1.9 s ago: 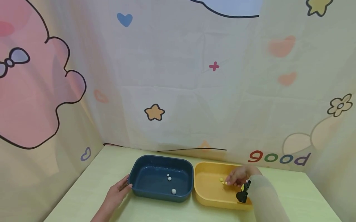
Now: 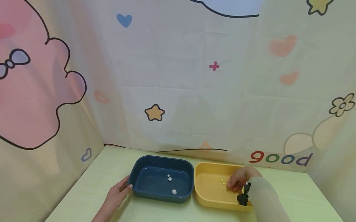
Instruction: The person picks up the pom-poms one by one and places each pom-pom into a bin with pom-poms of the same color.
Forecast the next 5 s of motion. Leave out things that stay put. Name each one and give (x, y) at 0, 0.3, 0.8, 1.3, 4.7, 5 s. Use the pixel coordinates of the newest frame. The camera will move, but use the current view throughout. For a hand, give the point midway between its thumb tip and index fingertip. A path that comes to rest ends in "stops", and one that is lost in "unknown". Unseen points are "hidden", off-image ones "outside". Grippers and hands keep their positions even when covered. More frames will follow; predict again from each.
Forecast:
right hand: (226, 182) (227, 173) (226, 167) (221, 182) outside (200, 221)

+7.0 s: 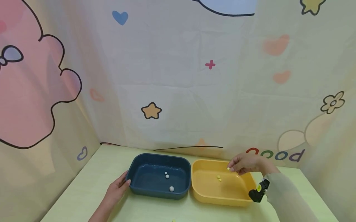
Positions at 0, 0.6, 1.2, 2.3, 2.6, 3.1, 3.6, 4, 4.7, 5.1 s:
small yellow pom-pom: (229, 168) (225, 171) (225, 178) (223, 184) stops
right hand: (226, 166) (224, 168) (224, 175) (222, 180) (223, 179) (223, 172) (220, 163) (213, 173) (190, 197) (181, 209)

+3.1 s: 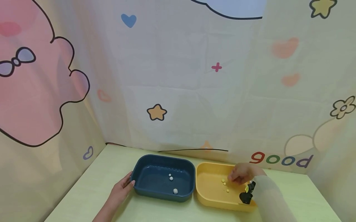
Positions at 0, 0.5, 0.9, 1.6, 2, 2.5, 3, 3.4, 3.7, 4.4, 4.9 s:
small yellow pom-pom: outside outside outside outside outside outside outside outside (180, 221) (203, 184) (209, 171)
right hand: (227, 175) (225, 167) (217, 176) (194, 200) (184, 211) (181, 215) (180, 217) (181, 216) (183, 213) (203, 181) (208, 169)

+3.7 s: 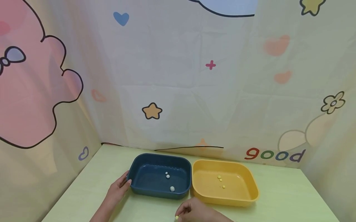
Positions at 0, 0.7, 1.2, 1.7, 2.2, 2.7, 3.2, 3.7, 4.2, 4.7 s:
small yellow pom-pom: (177, 218) (199, 181) (204, 168) (206, 169) (205, 175) (204, 178) (203, 180) (203, 183) hidden hidden
right hand: (179, 210) (200, 178) (204, 166) (206, 167) (205, 172) (204, 176) (203, 177) (203, 177) (203, 173) (204, 166)

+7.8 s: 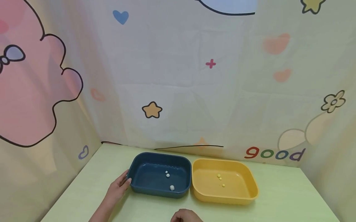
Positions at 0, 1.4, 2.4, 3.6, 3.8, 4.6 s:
white pom-pom: hidden (173, 178) (168, 158) (169, 170) (169, 172) (167, 177)
right hand: (174, 219) (175, 175) (172, 157) (171, 166) (172, 169) (169, 173)

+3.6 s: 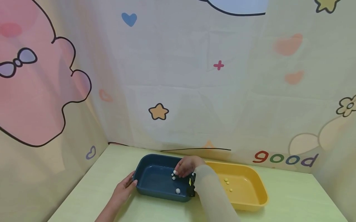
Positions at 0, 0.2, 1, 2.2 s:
white pom-pom: (175, 172) (175, 175) (173, 180) hidden
right hand: (177, 169) (178, 171) (175, 176) (174, 161)

